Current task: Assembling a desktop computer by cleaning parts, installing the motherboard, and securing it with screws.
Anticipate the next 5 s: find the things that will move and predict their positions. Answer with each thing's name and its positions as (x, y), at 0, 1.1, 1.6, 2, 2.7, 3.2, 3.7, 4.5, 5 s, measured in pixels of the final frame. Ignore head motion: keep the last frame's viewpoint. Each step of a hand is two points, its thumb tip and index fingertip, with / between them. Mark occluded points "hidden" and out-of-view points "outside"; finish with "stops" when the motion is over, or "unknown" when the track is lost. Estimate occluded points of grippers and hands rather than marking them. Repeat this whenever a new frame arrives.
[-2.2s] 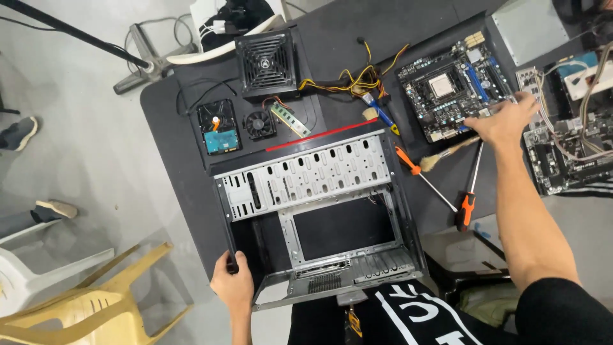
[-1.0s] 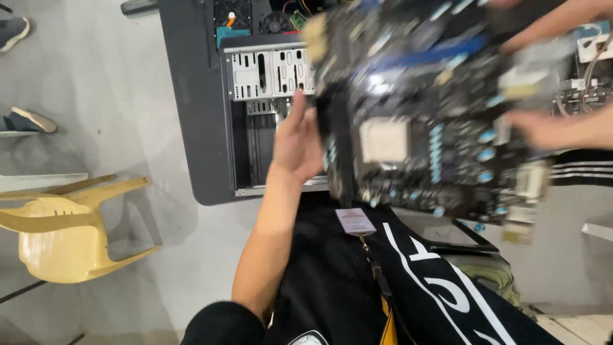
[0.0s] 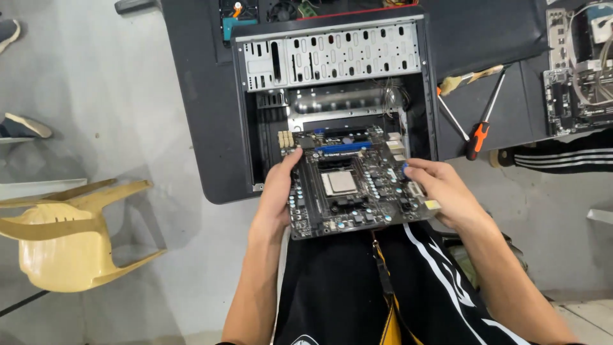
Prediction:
black motherboard with blue slot: (356, 182) (347, 139) (349, 142) (346, 153) (358, 128) (350, 138) (348, 141) (340, 139) (338, 141)
left hand: (306, 148)/(311, 159) (301, 115)/(304, 123) (313, 114)/(313, 117) (303, 121)/(311, 117) (317, 117)/(305, 122) (317, 119)/(301, 118) (313, 123)/(306, 125) (308, 125)/(301, 127) (310, 134)/(297, 139)
right hand: (410, 167)/(406, 163) (379, 93)/(391, 101) (382, 107)/(389, 114) (387, 102)/(370, 111) (418, 119)/(415, 112) (385, 133)/(400, 135) (375, 147)/(395, 144) (364, 139)/(381, 137) (360, 153)/(380, 144)

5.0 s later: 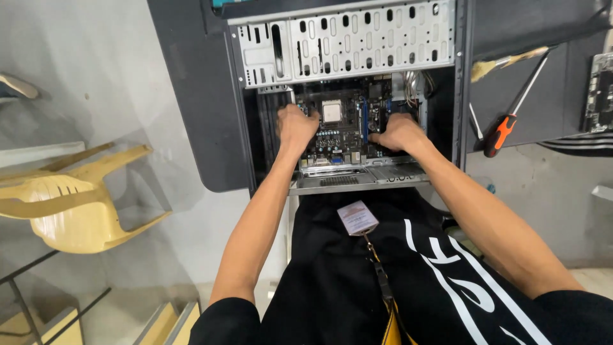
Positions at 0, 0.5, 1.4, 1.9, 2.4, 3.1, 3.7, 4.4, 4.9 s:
black motherboard with blue slot: (347, 127) (343, 133) (344, 140) (342, 128) stops
left hand: (317, 117)/(302, 120) (318, 130)/(293, 126) (319, 144)/(295, 135) (341, 205)/(335, 151) (349, 199)/(357, 158) (350, 177)/(340, 154) (302, 127)/(281, 121) (305, 124)/(289, 120) (302, 125)/(287, 121)
right hand: (369, 143)/(393, 132) (367, 145)/(392, 134) (375, 155)/(395, 140) (366, 175)/(359, 152) (382, 194)/(362, 160) (366, 186)/(358, 152) (326, 110)/(328, 85) (318, 105)/(324, 82) (334, 114)/(330, 98)

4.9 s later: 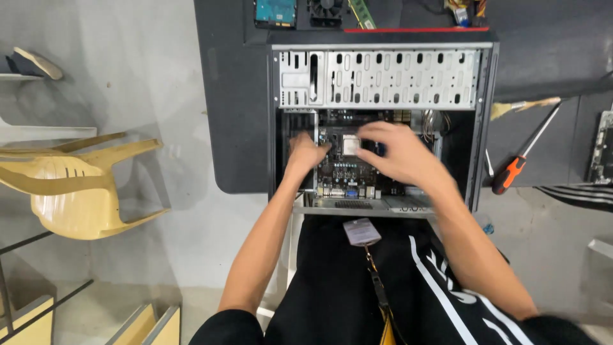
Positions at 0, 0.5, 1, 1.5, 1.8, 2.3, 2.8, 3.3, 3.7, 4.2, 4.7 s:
screwdriver with black and orange handle: (522, 156) (522, 156) (522, 156) (522, 156) (522, 156) (522, 156) (522, 156) (525, 165) (560, 183) (449, 242) (470, 241)
left hand: (326, 148)/(311, 142) (283, 103)/(263, 94) (288, 107)/(266, 102) (334, 9)/(336, 9) (356, 32)/(351, 38) (354, 38)/(351, 45) (352, 33)/(358, 34) (377, 11)/(377, 16) (383, 134)/(373, 133) (376, 153)/(375, 145) (386, 173)/(383, 163)
right hand: (363, 145)/(360, 130) (467, 105)/(483, 74) (466, 104)/(486, 76) (463, 100)/(483, 74) (461, 99)/(484, 77) (461, 99)/(484, 75) (482, 113)/(490, 96) (518, 171)/(526, 166) (550, 195)/(552, 185) (454, 260)/(449, 239) (469, 256)/(467, 236)

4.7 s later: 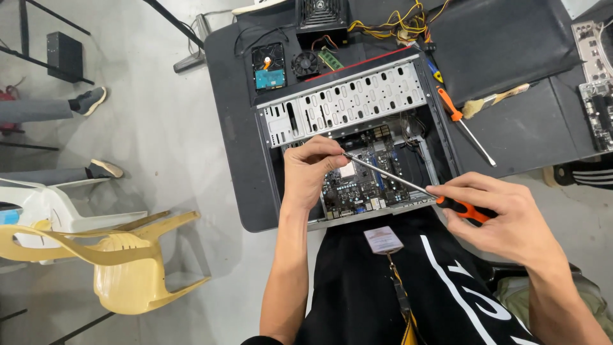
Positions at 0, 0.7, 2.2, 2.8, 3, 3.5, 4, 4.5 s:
screwdriver with black and orange handle: (436, 196) (445, 200) (422, 200) (389, 178) (383, 157) (356, 134) (353, 132) (333, 139)
small metal screw: (345, 154) (352, 169) (344, 155) (317, 165) (315, 163) (314, 162) (307, 169) hidden
left hand: (348, 161)/(341, 153) (342, 172)/(349, 167) (338, 153)/(339, 144) (312, 163)/(317, 159) (311, 162)/(316, 157) (311, 165)/(314, 157) (308, 165)/(316, 156) (318, 175)/(315, 173)
right hand: (441, 209)/(428, 190) (462, 209)/(435, 195) (436, 205)/(413, 188) (454, 214)/(392, 171) (406, 186)/(384, 147) (336, 147)/(336, 126) (336, 145)/(338, 133) (327, 149)/(323, 139)

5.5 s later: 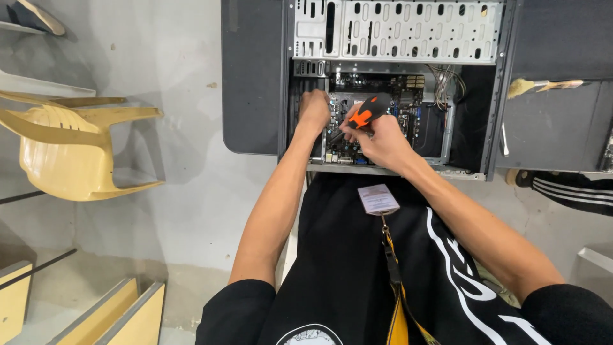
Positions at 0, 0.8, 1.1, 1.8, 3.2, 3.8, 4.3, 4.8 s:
screwdriver with black and orange handle: (357, 121) (342, 125) (340, 130) (332, 142) (331, 148) (328, 153) (335, 148) (322, 149)
left hand: (324, 113)/(329, 106) (322, 107)/(331, 107) (324, 107)/(330, 104) (357, 157)/(340, 122) (339, 169)/(338, 138) (344, 165)/(332, 131) (341, 162)/(351, 141) (342, 154)/(335, 138)
right hand: (348, 129)/(347, 118) (340, 133)/(332, 123) (337, 136)/(326, 128) (328, 153)/(335, 138) (336, 147)/(331, 145) (328, 155)/(325, 147) (333, 150)/(330, 148) (334, 155)/(324, 141)

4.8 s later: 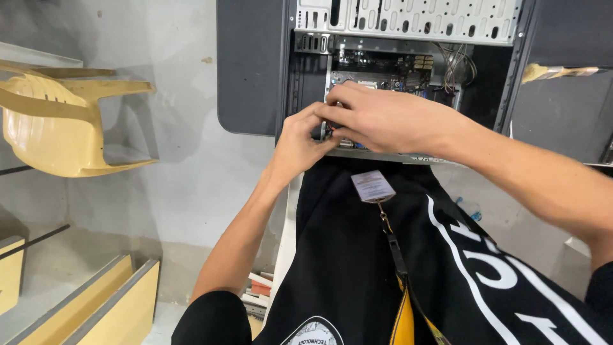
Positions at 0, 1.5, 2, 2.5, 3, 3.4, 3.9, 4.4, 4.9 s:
left hand: (348, 134)/(341, 117) (338, 134)/(344, 128) (322, 133)/(331, 140) (316, 130)/(326, 132) (303, 140)/(301, 140) (315, 143)/(316, 140) (306, 138)/(304, 140) (314, 134)/(313, 141) (306, 134)/(325, 138)
right hand: (340, 136)/(330, 119) (334, 130)/(352, 118) (328, 129)/(345, 121) (332, 126)/(339, 123) (327, 125)/(333, 136) (329, 134)/(332, 137) (335, 134)/(322, 120) (332, 132)/(336, 135) (317, 129)/(341, 123)

